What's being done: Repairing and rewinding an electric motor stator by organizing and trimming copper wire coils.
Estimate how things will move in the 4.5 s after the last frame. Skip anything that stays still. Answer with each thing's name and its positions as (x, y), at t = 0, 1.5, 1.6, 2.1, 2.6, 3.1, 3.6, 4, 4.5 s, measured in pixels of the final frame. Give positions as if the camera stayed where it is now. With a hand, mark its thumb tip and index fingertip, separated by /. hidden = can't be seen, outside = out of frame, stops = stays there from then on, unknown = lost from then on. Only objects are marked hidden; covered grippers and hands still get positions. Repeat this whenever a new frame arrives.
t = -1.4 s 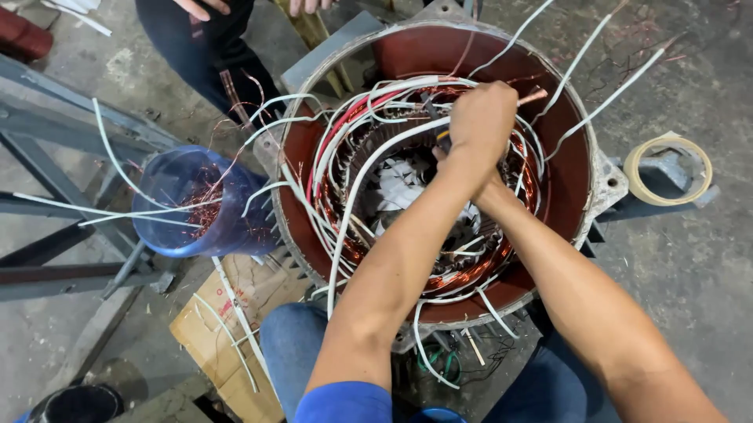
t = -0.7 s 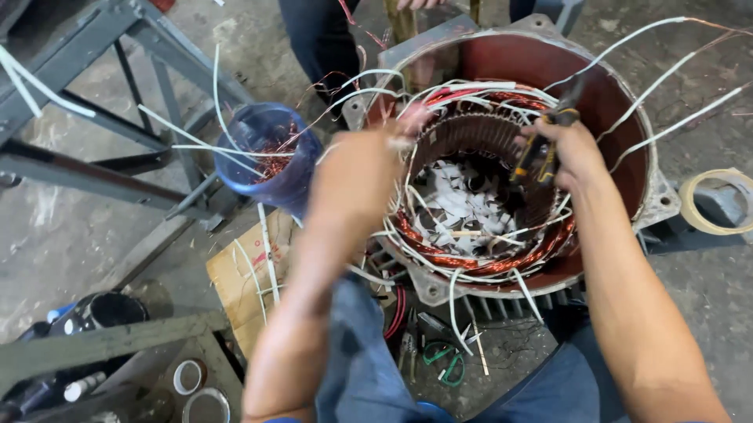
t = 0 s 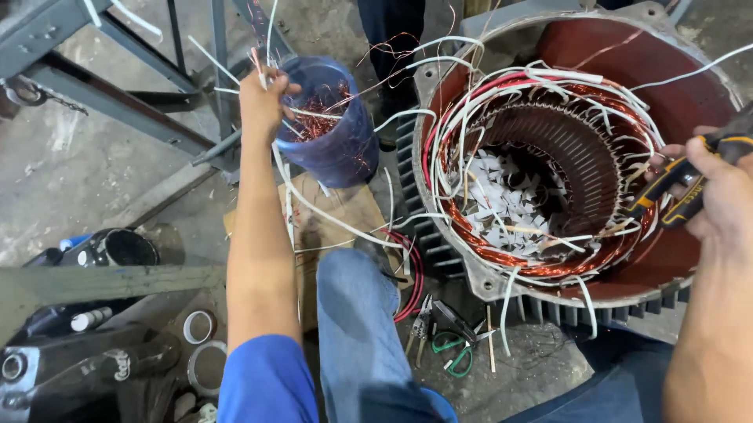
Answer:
thick white insulated cable: (304, 203) (404, 173) (389, 175) (340, 168) (353, 178) (364, 187) (373, 194) hidden hidden
thin sleeved copper lead wire: hidden (539, 59) (539, 59) (539, 59) (501, 46) (491, 70) (503, 73) (481, 76) (476, 75)
left hand: (283, 81)/(284, 74) (425, 65)/(445, 88) (419, 69)/(439, 91) (370, 64)/(383, 97) (389, 101)/(388, 130) (466, 101)/(460, 113) (465, 130)/(462, 129) (455, 125)/(454, 125) (442, 120)/(446, 123)

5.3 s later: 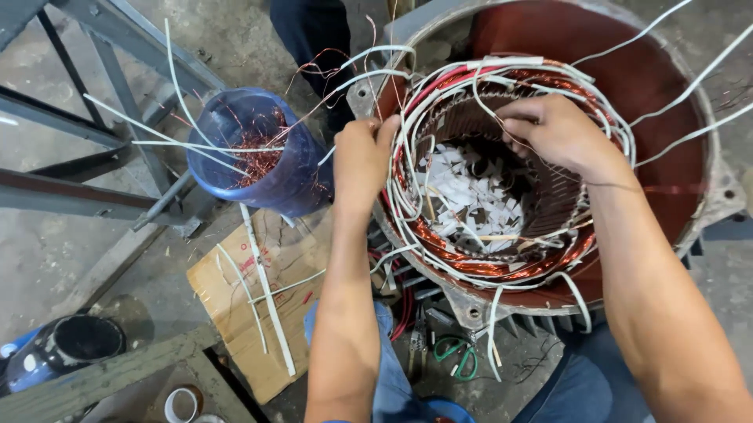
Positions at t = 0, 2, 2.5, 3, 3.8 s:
thin sleeved copper lead wire: (480, 100) (531, 110) (529, 87) (516, 91) (513, 102)
left hand: (392, 121)/(392, 139) (518, 115)/(518, 118) (511, 86)/(510, 88) (507, 82)/(519, 84) (511, 88)/(519, 92)

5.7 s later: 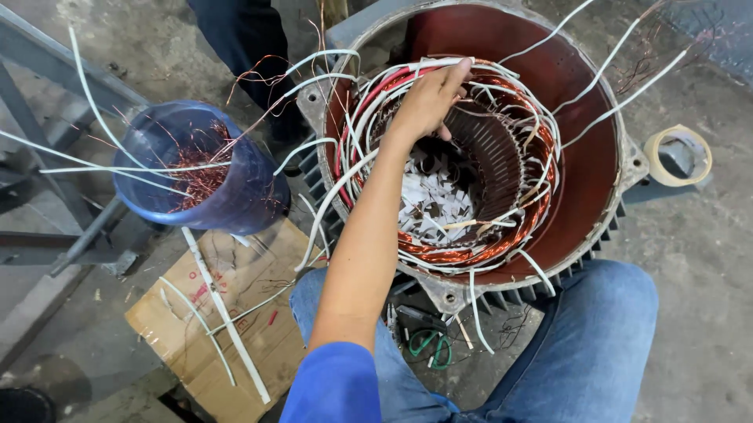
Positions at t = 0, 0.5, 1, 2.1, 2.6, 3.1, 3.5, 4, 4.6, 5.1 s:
thick white insulated cable: (329, 195) (388, 286) hidden hidden (288, 210) (367, 175) (397, 167) (370, 258) (385, 197) (421, 173)
thin sleeved copper lead wire: (471, 101) (512, 95) (512, 95) hidden hidden hidden hidden hidden hidden hidden
left hand: (469, 61)/(465, 75) (397, 60)/(439, 49) (367, 183)/(401, 169) (295, 132)/(306, 146) (449, 205)/(420, 158) (207, 312)/(224, 307) (365, 327)/(363, 322) (385, 299)/(387, 297) (348, 358)/(348, 357) outside

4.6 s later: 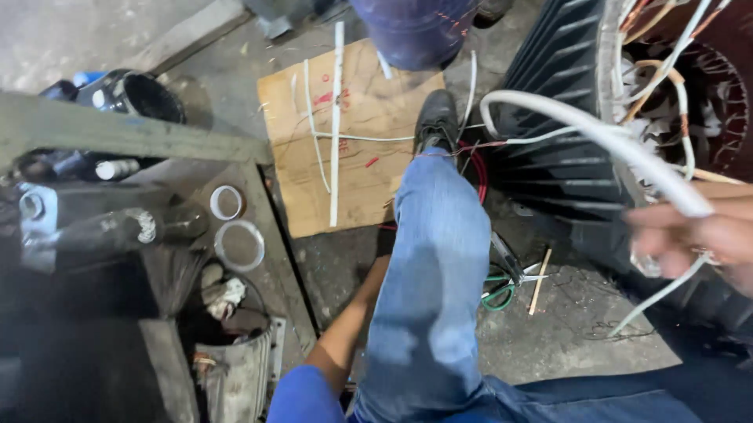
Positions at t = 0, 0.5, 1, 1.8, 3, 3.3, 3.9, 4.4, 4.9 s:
thick white insulated cable: (576, 118) (722, 65) outside outside outside outside outside outside (429, 109)
short white insulation sleeve: hidden (258, 164) (584, 66) (674, 94) (659, 206) (654, 206) (657, 194) (729, 161) (540, 298)
left hand: (397, 261)/(396, 261) (292, 210)/(269, 209) (568, 59)/(609, 84) (651, 141)/(666, 103) (634, 37)/outside (639, 42)/outside (659, 81)/outside (692, 130)/(710, 18) outside
right hand: (678, 219)/(634, 218) (706, 212)/(669, 179) (706, 148)/(665, 139) (701, 131)/(701, 120) (638, 199)/(626, 172) (640, 188)/(625, 173) (651, 181)/(632, 166) (655, 173)/(675, 137) (527, 326)/(528, 317)

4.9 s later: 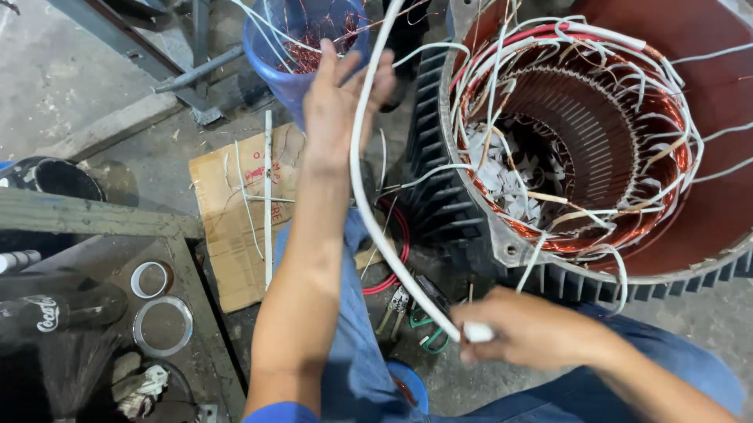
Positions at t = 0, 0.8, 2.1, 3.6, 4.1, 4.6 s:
thick white insulated cable: (356, 176) (544, 219) (520, 248) outside outside outside
short white insulation sleeve: (475, 333) (572, 217) (557, 246) (490, 106) (547, 84) (554, 109)
left hand: (319, 48)/(355, 55) (533, 229)/(555, 209) (551, 257)/(523, 253) (498, 107)/(512, 117) (565, 102)/(583, 116) (557, 165)/(580, 129)
right hand: (468, 361)/(467, 353) (607, 212)/(611, 193) (578, 252)/(556, 219) (494, 217)/(486, 249) (540, 221)/(528, 240) (634, 140)/(599, 144)

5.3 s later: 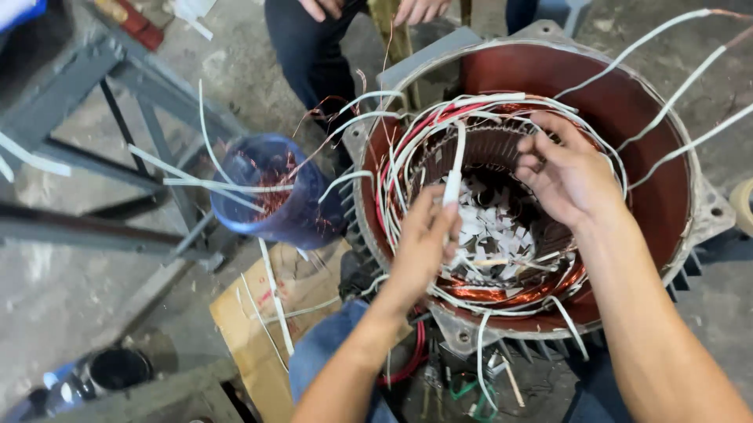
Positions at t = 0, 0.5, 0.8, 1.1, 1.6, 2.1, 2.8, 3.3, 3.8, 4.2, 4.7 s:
thick white insulated cable: (461, 141) (505, 165) (472, 163) (474, 162) (482, 162) (479, 166) (465, 179) (498, 177) (492, 135) (487, 111) (464, 104)
short white insulation sleeve: (451, 194) (466, 263) (448, 266) (442, 270) (437, 273) (433, 277) (460, 294) (439, 289) (418, 284) hidden hidden
left hand: (455, 206)/(464, 191) (479, 238)/(487, 217) (468, 213)/(478, 214) (468, 203)/(479, 209) (454, 202)/(475, 208) (450, 200)/(478, 197) (469, 218)/(481, 216) (476, 241)/(486, 226) (444, 197)/(464, 180) (458, 203)/(473, 186) (464, 175)/(475, 161)
right hand: (543, 135)/(537, 115) (586, 112)/(583, 106) (552, 130)/(547, 120) (499, 165)/(483, 174) (525, 153)/(509, 159) (531, 143)/(517, 146) (476, 190)/(476, 204) (522, 140)/(527, 136) (529, 133)/(532, 106) (499, 133)/(499, 95) (565, 107)/(574, 95)

